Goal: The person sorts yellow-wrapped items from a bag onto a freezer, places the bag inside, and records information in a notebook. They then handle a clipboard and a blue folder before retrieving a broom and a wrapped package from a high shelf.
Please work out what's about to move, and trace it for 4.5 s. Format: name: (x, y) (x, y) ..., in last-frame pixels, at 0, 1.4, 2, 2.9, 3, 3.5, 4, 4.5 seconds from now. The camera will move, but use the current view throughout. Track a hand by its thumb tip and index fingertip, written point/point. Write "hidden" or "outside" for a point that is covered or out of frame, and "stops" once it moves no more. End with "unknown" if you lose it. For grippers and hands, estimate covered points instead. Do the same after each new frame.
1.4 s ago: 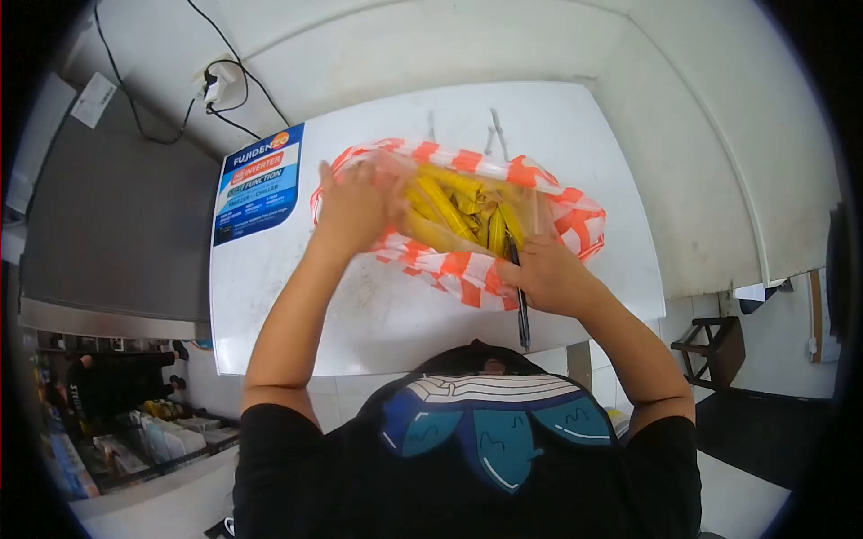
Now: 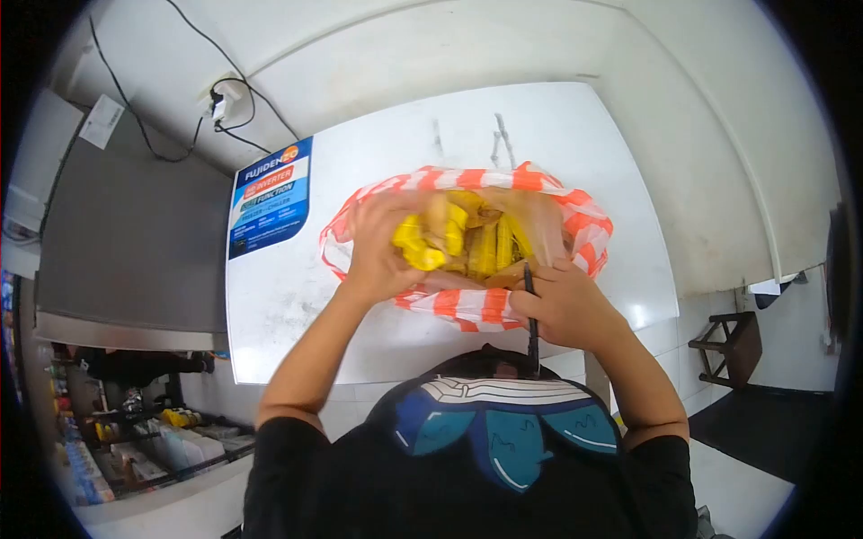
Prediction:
small bunch of yellow-wrapped rolls: (429, 236) (306, 287) stops
large bunch of yellow-wrapped rolls: hidden hidden (437, 219) (432, 223) (424, 224) (344, 251) (334, 253) (328, 235)
left hand: (430, 260)/(419, 209) (436, 237)/(427, 196) (421, 243)/(411, 202) (404, 214)/(416, 209) (375, 222)/(394, 210) (311, 278)/(334, 250) (314, 262)/(320, 255) (275, 240)/(268, 245)

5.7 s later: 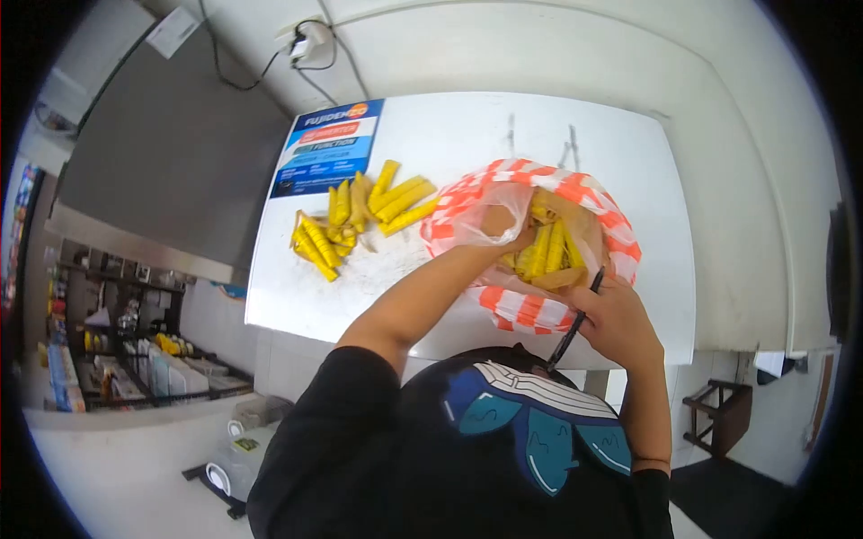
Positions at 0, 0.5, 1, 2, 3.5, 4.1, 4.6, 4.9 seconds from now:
black pen: (578, 319) (580, 313) (576, 312) (565, 317) (616, 271) (642, 280) (647, 285) (658, 274)
bunch of short yellow-wrapped rolls: hidden (498, 244) (300, 175) (308, 196) stops
bunch of long yellow-wrapped rolls: hidden hidden hidden (504, 240) (333, 196) stops
left hand: (542, 229)/(541, 204) (483, 260)/(490, 213) (290, 196)/(281, 169) (485, 254)/(488, 243) (340, 221)/(326, 198) (528, 259)/(525, 224) (514, 239)/(504, 220) (540, 249)/(538, 227)
right hand: (579, 314)/(578, 305) (574, 314)/(577, 302) (575, 311)/(573, 298) (571, 318)/(566, 311) (602, 269)/(629, 229) (642, 269)/(650, 269) (641, 275)/(652, 274) (650, 264)/(662, 258)

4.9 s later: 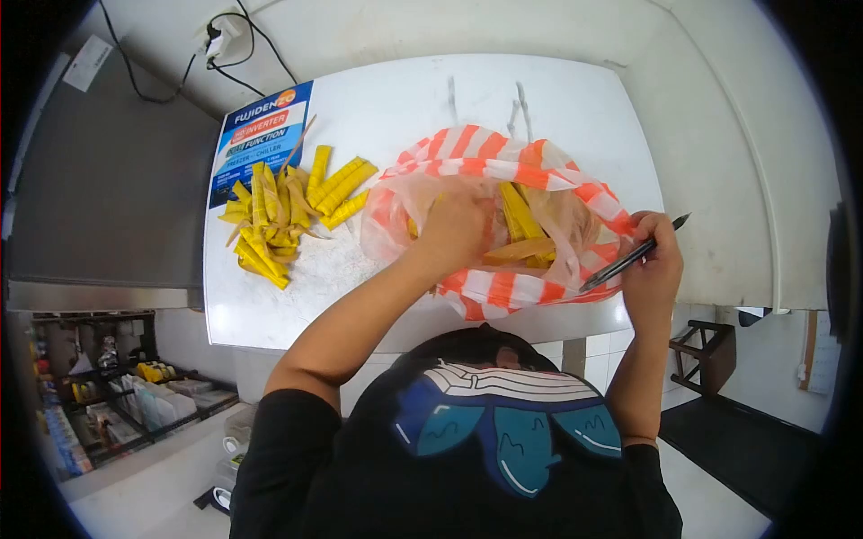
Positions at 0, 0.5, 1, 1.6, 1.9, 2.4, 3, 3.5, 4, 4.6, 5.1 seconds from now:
orange and white striped plastic bag: (499, 222) (483, 219) (512, 222) (527, 228) (520, 227) (520, 193) (510, 210) (515, 220) (518, 221) (505, 218) (515, 222)
black pen: (635, 253) (575, 242) (651, 219) (644, 233) (647, 227) (668, 207) (662, 238) (675, 252) (678, 251) (684, 254) (692, 255)
left hand: (497, 228)/(491, 203) (582, 326)/(588, 314) (547, 237)/(560, 221) (463, 246)/(485, 229) (451, 249)/(455, 226) (520, 127)/(523, 98) (491, 202)/(498, 186) (514, 250)/(522, 245) (560, 230)/(569, 223) (548, 248)/(560, 238) (286, 214)/(257, 193)
right hand: (625, 241)/(640, 236) (563, 251)/(589, 222) (641, 222)/(653, 212) (626, 227)/(648, 223) (628, 219)/(651, 217) (653, 196)/(669, 196) (650, 229)/(663, 224) (669, 253)/(676, 233) (671, 252)/(678, 232) (675, 244)/(680, 233) (678, 245)/(688, 239)

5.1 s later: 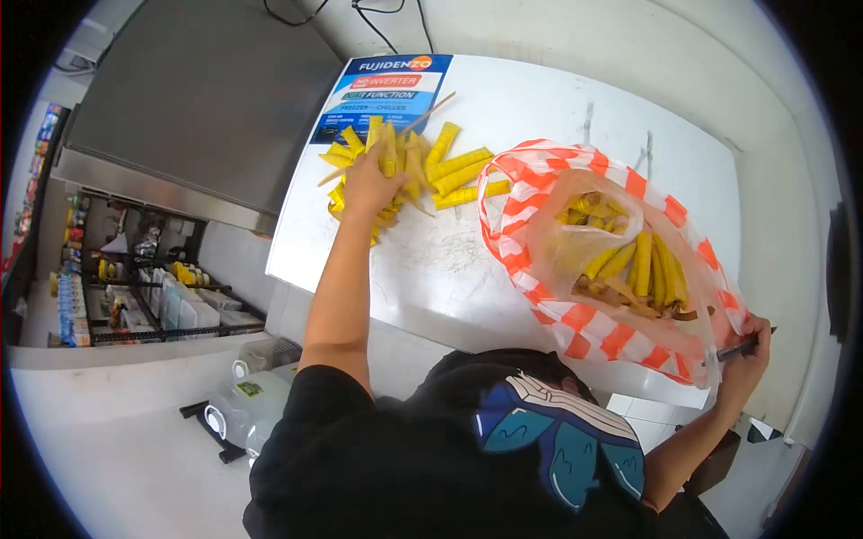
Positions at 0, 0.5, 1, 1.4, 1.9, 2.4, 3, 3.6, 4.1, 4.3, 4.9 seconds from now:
orange and white striped plastic bag: (614, 263) (619, 271) (645, 294) (646, 272) (643, 273) (647, 278) (669, 301) (698, 322) (653, 270) (641, 266) (665, 290)
black pen: (742, 348) (731, 347) (729, 351) (780, 385) (783, 388) (778, 392) (770, 389) (768, 388) (797, 393) (798, 397) (791, 406)
small bunch of yellow-wrapped rolls: (361, 216) (361, 216) (361, 216) (361, 216) (362, 224) (342, 225) (392, 195) (618, 292) hidden hidden hidden
large bunch of yellow-wrapped rolls: (452, 168) (452, 168) (452, 168) (452, 168) (452, 168) (452, 168) (452, 168) (452, 168) (452, 168) (452, 168) (424, 180)
bunch of long yellow-wrapped rolls: (383, 148) (396, 147) (622, 263) (640, 268) (637, 267) (637, 267) (637, 267) hidden hidden hidden hidden
left hand: (402, 175)/(377, 144) (346, 166)/(400, 145) (635, 303)/(633, 270) (617, 300)/(634, 259) (359, 195)/(330, 191) (335, 211)/(308, 213) (311, 127)/(292, 90) (630, 300)/(665, 266) (630, 212)/(645, 170) (462, 126)/(455, 96) (429, 200)/(417, 175)
right hand: (734, 335)/(744, 333) (731, 336)/(740, 332) (723, 326)/(735, 331) (779, 349)/(785, 356) (782, 350)/(787, 354) (778, 354)/(785, 359) (768, 345)/(779, 355) (772, 339)/(785, 350) (803, 349)/(805, 357) (804, 353)/(806, 361) (796, 357)/(804, 370)

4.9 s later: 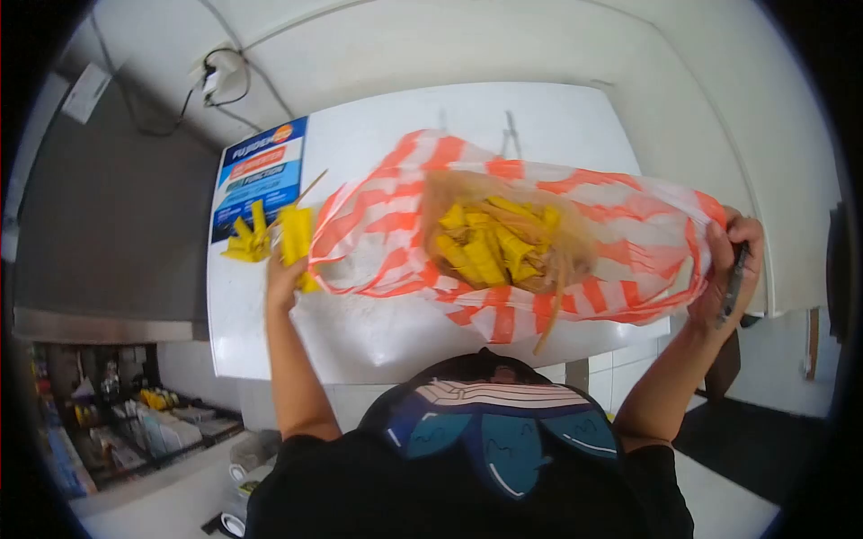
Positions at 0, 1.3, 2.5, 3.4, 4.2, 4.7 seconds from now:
orange and white striped plastic bag: (519, 243) (503, 249) (699, 321) (383, 373) (335, 497) (345, 491)
black pen: (735, 278) (693, 308) (786, 210) (664, 318) (632, 262) (715, 224)
white chest freezer lid: (431, 229) (431, 229) (431, 229) (555, 244) (401, 226) (402, 200)
large bunch of yellow-wrapped rolls: (298, 240) (557, 246) hidden hidden hidden hidden
left hand: (307, 256)/(295, 238) (248, 256)/(240, 251) (724, 238)/(661, 56) unknown
right hand: (712, 229)/(730, 235) (676, 265)/(694, 271) (802, 179)/(806, 191) (666, 309)/(670, 305) (627, 253)/(635, 264) (698, 214)/(691, 215)

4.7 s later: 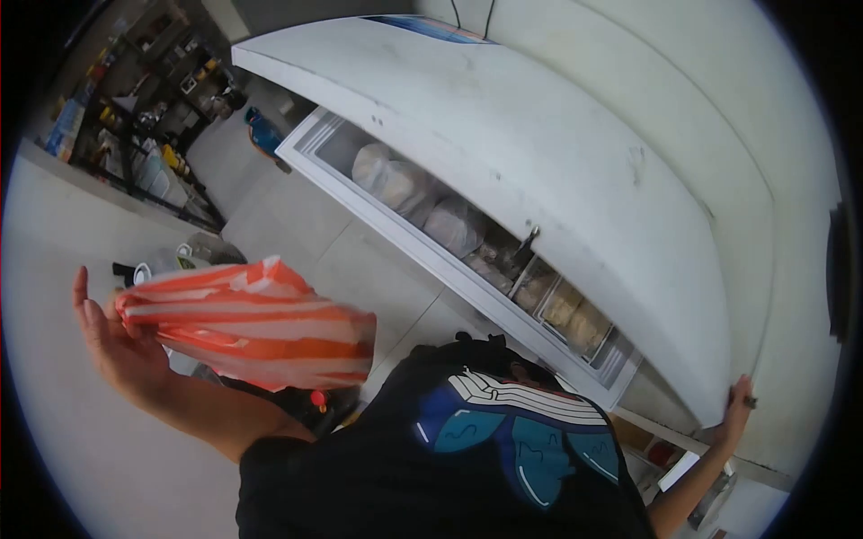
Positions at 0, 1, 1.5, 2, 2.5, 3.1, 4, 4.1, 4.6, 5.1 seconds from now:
orange and white striped plastic bag: (263, 327) (489, 227) (449, 250) hidden hidden hidden hidden hidden hidden hidden
black pen: (748, 400) (793, 406) (765, 416) (720, 417) (695, 415) (653, 407) (476, 475) (482, 487) (540, 526) (634, 504)
white chest freezer lid: (533, 162) (574, 136) (544, 163) (526, 178) (510, 182) (506, 190) (612, 309) (612, 309) (612, 309) hidden
left hand: (87, 308)/(88, 269) (410, 180)/(419, 185) (428, 201)/(426, 191) (414, 201)/(412, 188) (406, 235)/(404, 220) (351, 272)/(325, 253) (585, 433)/(599, 443) (590, 458)/(600, 466) (619, 483)/(623, 480) (654, 445)/(656, 441)
right hand: (744, 379)/(736, 378) (796, 380)/(785, 389) (765, 388)/(753, 401) (723, 389)/(710, 403) (697, 393)/(684, 403) (654, 390)/(648, 399) (476, 475)/(482, 468) (482, 485)/(486, 482) (541, 525)/(539, 522) (637, 502)/(642, 503)

